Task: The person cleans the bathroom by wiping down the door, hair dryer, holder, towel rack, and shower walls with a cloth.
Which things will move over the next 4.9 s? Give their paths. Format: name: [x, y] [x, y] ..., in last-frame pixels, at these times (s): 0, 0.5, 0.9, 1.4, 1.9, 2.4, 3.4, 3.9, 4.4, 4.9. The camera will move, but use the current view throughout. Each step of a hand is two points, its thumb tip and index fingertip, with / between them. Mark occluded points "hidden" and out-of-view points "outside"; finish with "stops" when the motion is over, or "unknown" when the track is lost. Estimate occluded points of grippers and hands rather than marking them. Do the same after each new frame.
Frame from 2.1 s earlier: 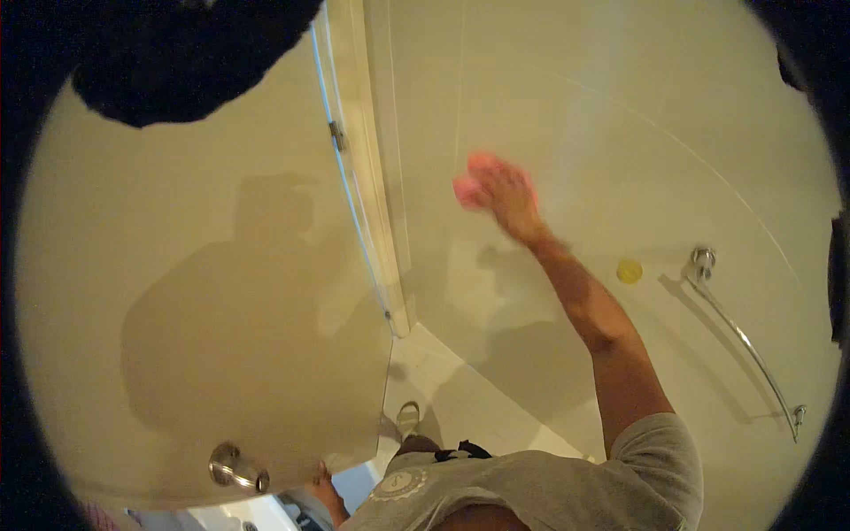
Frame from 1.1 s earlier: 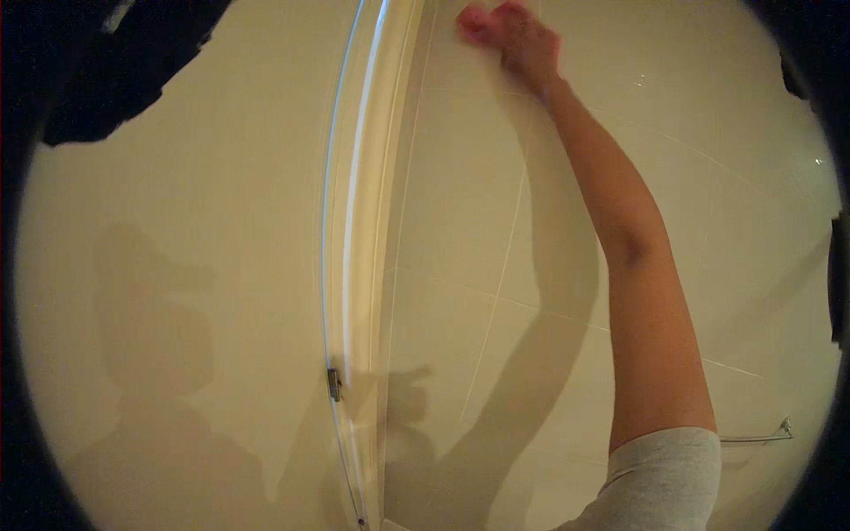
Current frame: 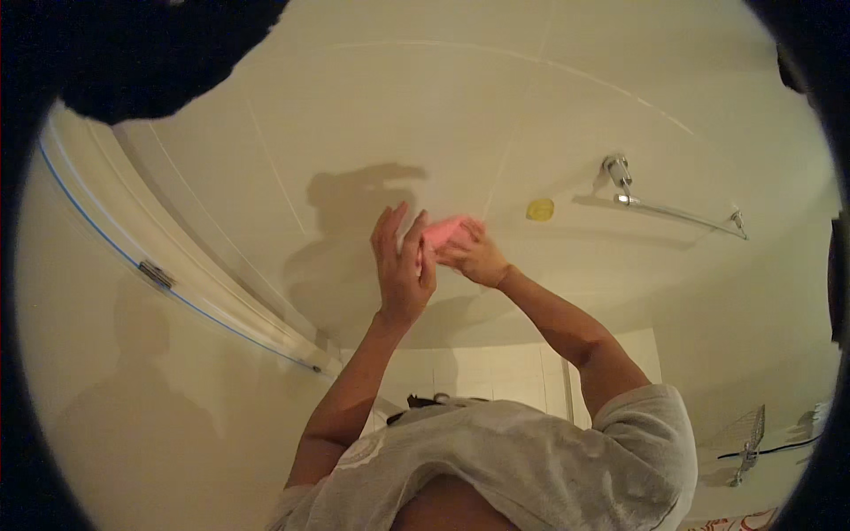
pink cleaning cloth: [448, 239] [560, 71] [426, 298] [284, 218] [326, 330] [401, 343] [486, 340] [567, 285] [622, 253] [721, 166]
left hand: [420, 242]/[416, 212] [417, 254]/[403, 229] [389, 334]/[377, 316] [390, 368]/[376, 352] [412, 404]/[400, 395] [429, 409]/[420, 402] [464, 416]/[459, 404] [472, 377]/[469, 363] [570, 262]/[587, 241] [611, 242]/[635, 195]
right hand: [443, 255]/[429, 245] [473, 88]/[489, 47] [431, 304]/[419, 300] [295, 241]/[272, 222] [335, 323]/[321, 322] [392, 344]/[387, 345] [489, 333]/[490, 331] [561, 277]/[559, 279] [606, 243]/[620, 240] [704, 163]/[717, 156]

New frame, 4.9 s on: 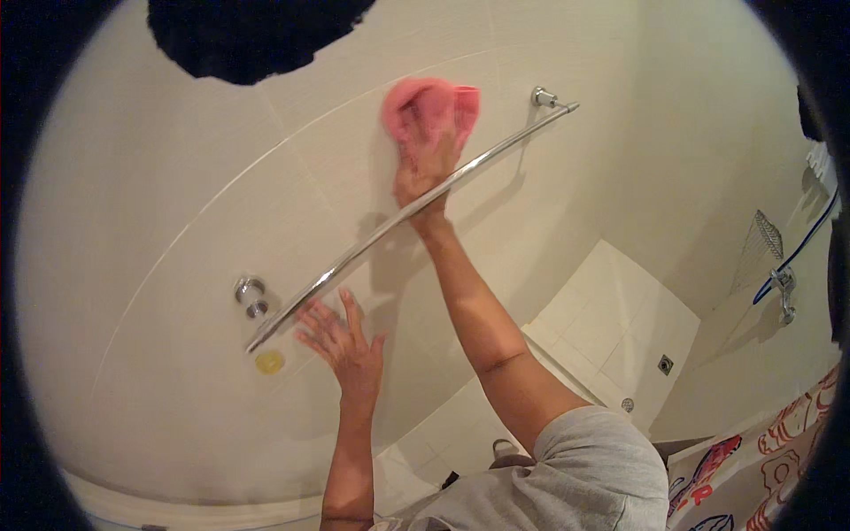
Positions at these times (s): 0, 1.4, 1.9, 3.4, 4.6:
pink cleaning cloth: [429, 114] [461, 153] [226, 120] [262, 313] [380, 281]
left hand: [376, 334]/[340, 290] [248, 330]/[254, 324] [257, 340]/[263, 336] [250, 335]/[250, 326] [258, 329]/[252, 313]
right hand: [402, 141]/[411, 112] [449, 174]/[440, 162] [243, 187]/[200, 162] [305, 302]/[266, 300] [338, 310]/[337, 291]

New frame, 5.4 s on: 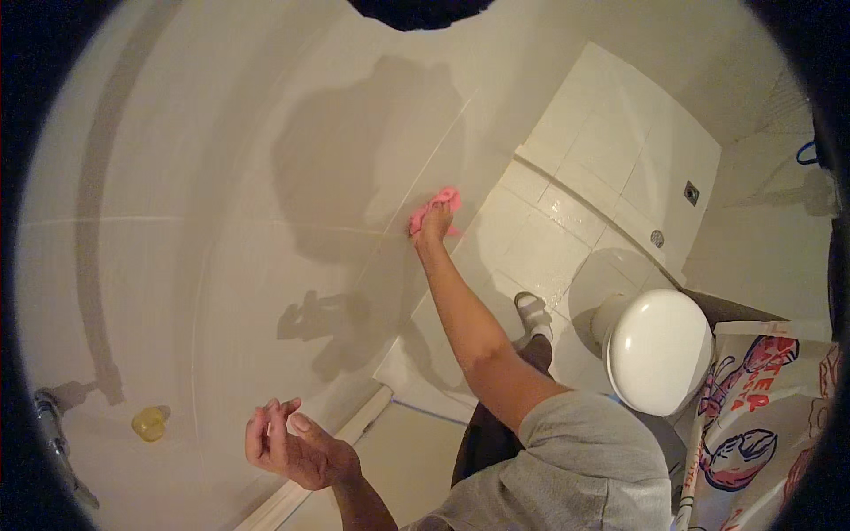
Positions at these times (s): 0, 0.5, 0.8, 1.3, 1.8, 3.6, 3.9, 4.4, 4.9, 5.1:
pink cleaning cloth: [437, 210] outside [511, 140] [510, 74] [547, 97] outside hidden hidden hidden hidden
left hand: [292, 416]/[265, 406] [360, 235]/[338, 193] [338, 228]/[317, 173] [417, 203]/[380, 141] [394, 190]/[388, 130] unknown
right hand: [442, 190]/[445, 184] [276, 49]/[265, 12] [485, 137]/[495, 130] [485, 80]/[495, 70] [529, 92]/[531, 83] outside unknown

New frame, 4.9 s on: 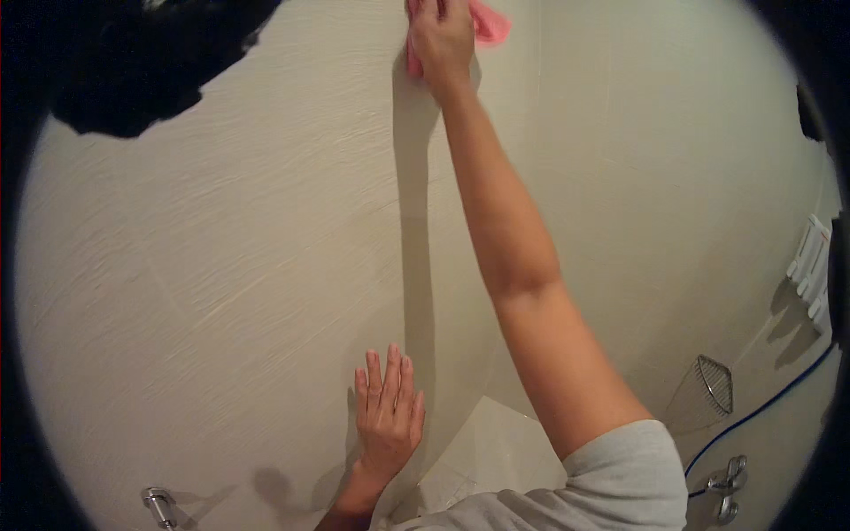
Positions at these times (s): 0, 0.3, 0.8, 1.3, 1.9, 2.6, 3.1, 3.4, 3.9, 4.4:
pink cleaning cloth: [456, 24] [447, 166] [471, 165] [493, 233] [461, 261] [380, 408] [391, 484] [329, 478] [390, 445] [425, 221]
left hand: [415, 400]/[406, 363] [410, 357]/[391, 315] [400, 347]/[389, 310] [420, 345]/[397, 303] [413, 361]/[405, 328] [363, 516]/[364, 500] outside outside outside [441, 435]/[450, 425]
right hand: outside [423, 196]/[425, 167] [478, 156]/[491, 136] [490, 232]/[497, 218] [441, 284]/[448, 262] [356, 441]/[363, 420] [385, 475]/[389, 469] [314, 492]/[328, 475] [386, 441]/[398, 427] [412, 268]/[412, 235]

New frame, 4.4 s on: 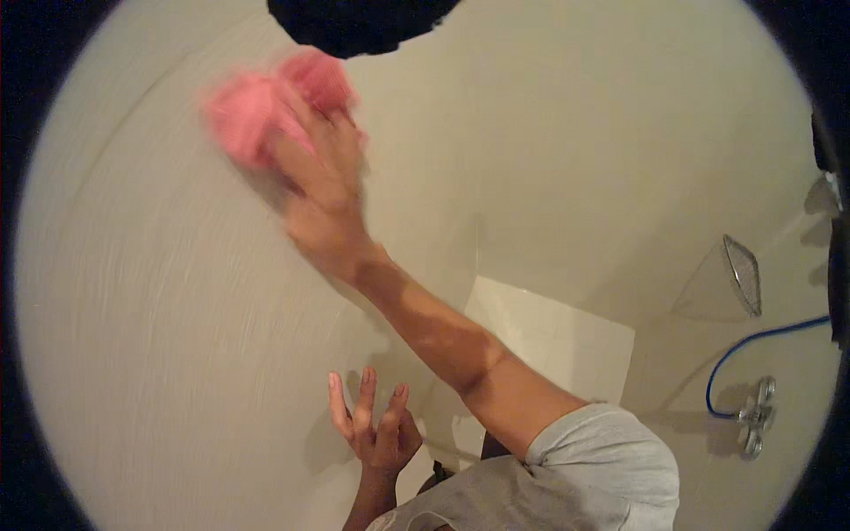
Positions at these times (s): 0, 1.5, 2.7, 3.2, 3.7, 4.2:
pink cleaning cloth: [282, 106] outside hidden hidden [703, 97] hidden
left hand: [391, 401]/[399, 387] [401, 183]/[396, 142] [517, 135]/[511, 110] [597, 164]/[600, 141] [623, 175]/[634, 154] [656, 208]/[668, 190]
right hand: [291, 177]/[263, 136] [528, 4]/[520, 1] unknown

